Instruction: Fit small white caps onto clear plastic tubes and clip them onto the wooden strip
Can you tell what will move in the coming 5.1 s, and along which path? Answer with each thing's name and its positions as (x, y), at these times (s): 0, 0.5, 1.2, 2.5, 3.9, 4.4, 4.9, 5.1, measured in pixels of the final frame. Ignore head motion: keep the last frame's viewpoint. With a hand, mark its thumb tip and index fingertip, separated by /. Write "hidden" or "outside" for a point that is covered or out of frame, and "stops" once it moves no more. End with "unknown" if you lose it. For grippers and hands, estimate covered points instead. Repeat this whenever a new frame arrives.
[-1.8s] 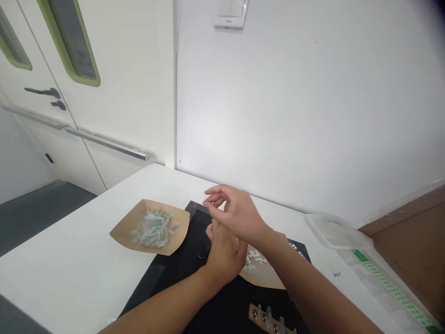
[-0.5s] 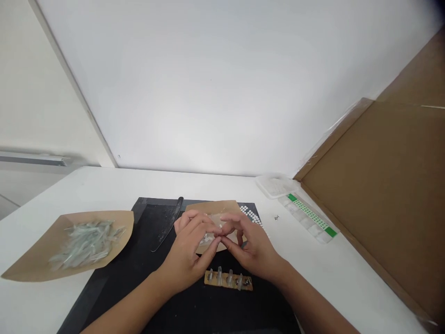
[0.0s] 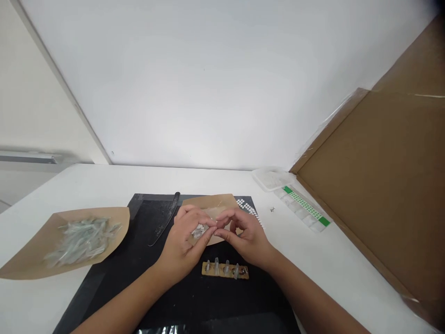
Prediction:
black nail file: (168, 219) (168, 219) (168, 219) (170, 212) (210, 215) (212, 218) (214, 221) (211, 218)
small clear plastic piece: (215, 227) (216, 225) (223, 219) (222, 215) (230, 212) (228, 211) (215, 223) (215, 219)
left hand: (213, 227)/(216, 227) (212, 225)/(219, 224) (203, 216)/(206, 218) (170, 219)/(159, 231) (205, 223)/(211, 215) (209, 224)/(212, 221) (209, 226)/(213, 222) (208, 223)/(213, 218)
right hand: (215, 231)/(216, 220) (219, 224)/(217, 227) (227, 217)/(228, 225) (227, 219)/(225, 219) (234, 214)/(232, 213) (231, 215)/(229, 215) (223, 222)/(224, 230) (221, 220)/(223, 229)

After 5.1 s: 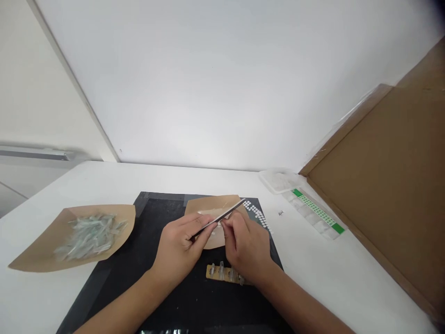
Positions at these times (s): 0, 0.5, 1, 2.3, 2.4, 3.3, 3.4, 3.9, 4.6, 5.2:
small clear plastic piece: (221, 222) (218, 221) (225, 208) (217, 218) (223, 209) (220, 213) (219, 212) (230, 211) (231, 211) (227, 217)
left hand: (214, 225)/(219, 221) (212, 224)/(220, 216) (211, 223)/(219, 215) (210, 221)/(219, 214) (210, 220)/(219, 214) (210, 219)/(218, 213) (210, 220)/(218, 213) (214, 223)/(225, 213) (213, 221)/(218, 212) (210, 221)/(218, 210)
right hand: (227, 222)/(229, 232) (223, 220)/(228, 230) (225, 214)/(230, 225) (223, 213)/(229, 224) (223, 212)/(230, 224) (222, 213)/(228, 223) (222, 214)/(227, 223) (233, 213)/(235, 216) (234, 214)/(236, 216) (231, 219)/(234, 221)

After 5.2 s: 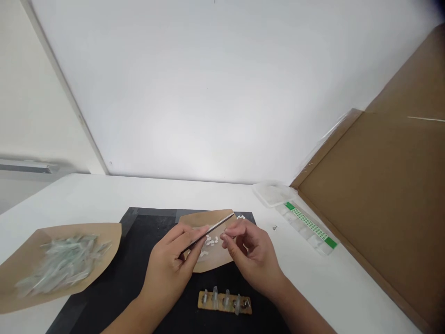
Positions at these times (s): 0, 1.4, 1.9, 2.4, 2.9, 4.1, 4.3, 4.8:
black nail file: (207, 232) (207, 235) (206, 234) (205, 235) (206, 237) (207, 234) (190, 218) (161, 216)
small clear plastic piece: (222, 235) (217, 229) (216, 227) (214, 231) (209, 238) (215, 244) (215, 246) (214, 248)
left hand: (203, 240)/(212, 227) (204, 240)/(213, 233) (204, 240)/(212, 238) (204, 240)/(205, 258) (203, 241)/(206, 255) (202, 239)/(208, 229) (187, 224)/(185, 211) (163, 215)/(166, 212)
right hand: (226, 237)/(229, 239) (221, 232)/(222, 247) (220, 231)/(221, 245) (220, 232)/(221, 246) (218, 234)/(222, 249) (219, 244)/(223, 247) (219, 248)/(224, 250) (218, 249)/(223, 248)

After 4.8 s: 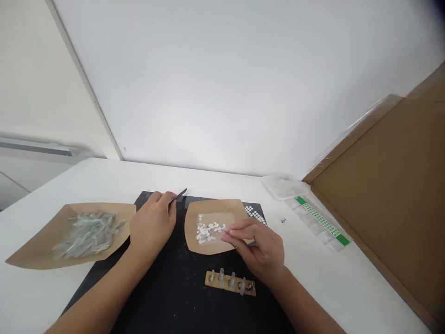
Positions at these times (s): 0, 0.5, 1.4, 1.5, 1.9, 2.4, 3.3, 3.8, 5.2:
black nail file: (171, 201) (168, 213) stops
small clear plastic piece: (222, 234) (222, 232) (228, 242) (229, 243) (224, 243) (230, 253) hidden hidden hidden
left hand: (174, 200)/(176, 198) (196, 209)/(204, 205) (226, 240)/(226, 242) (226, 242)/(225, 246) (226, 248)/(224, 248) (232, 260)/(230, 259) (237, 299)/(241, 298) (236, 306)/(236, 301) (230, 318)/(241, 304)
right hand: (226, 236)/(232, 235) (225, 234)/(232, 235) (226, 246)/(234, 249) (223, 247)/(234, 242) (216, 259)/(226, 242) (224, 269)/(232, 257) (254, 307)/(262, 287) (251, 308)/(257, 285) (254, 298)/(257, 293)

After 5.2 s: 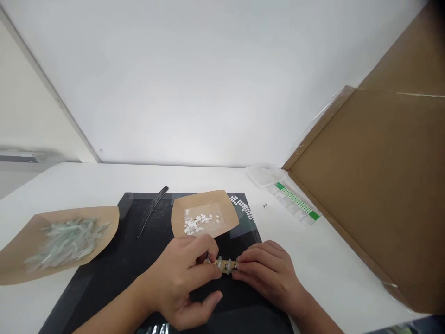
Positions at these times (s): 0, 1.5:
left hand: (214, 292)/(222, 279) (219, 279)/(199, 280)
right hand: (238, 274)/(240, 269) (239, 265)/(240, 271)

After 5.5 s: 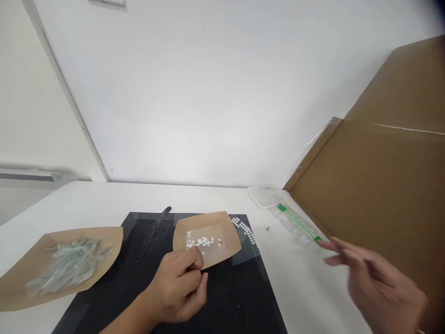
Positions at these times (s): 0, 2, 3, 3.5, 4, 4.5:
small clear plastic piece: hidden hidden hidden hidden (66, 248) (139, 231)
left hand: (201, 272)/(193, 293) (91, 262)/(90, 257) (72, 260)/(58, 269) (72, 262)/(41, 276) (68, 247)/(29, 273) (137, 237)/(129, 252)
right hand: (325, 242)/(315, 242) (259, 235)/(280, 210) (256, 237)/(269, 212) (257, 238)/(262, 213) (254, 239)/(254, 216) (241, 244)/(236, 229)

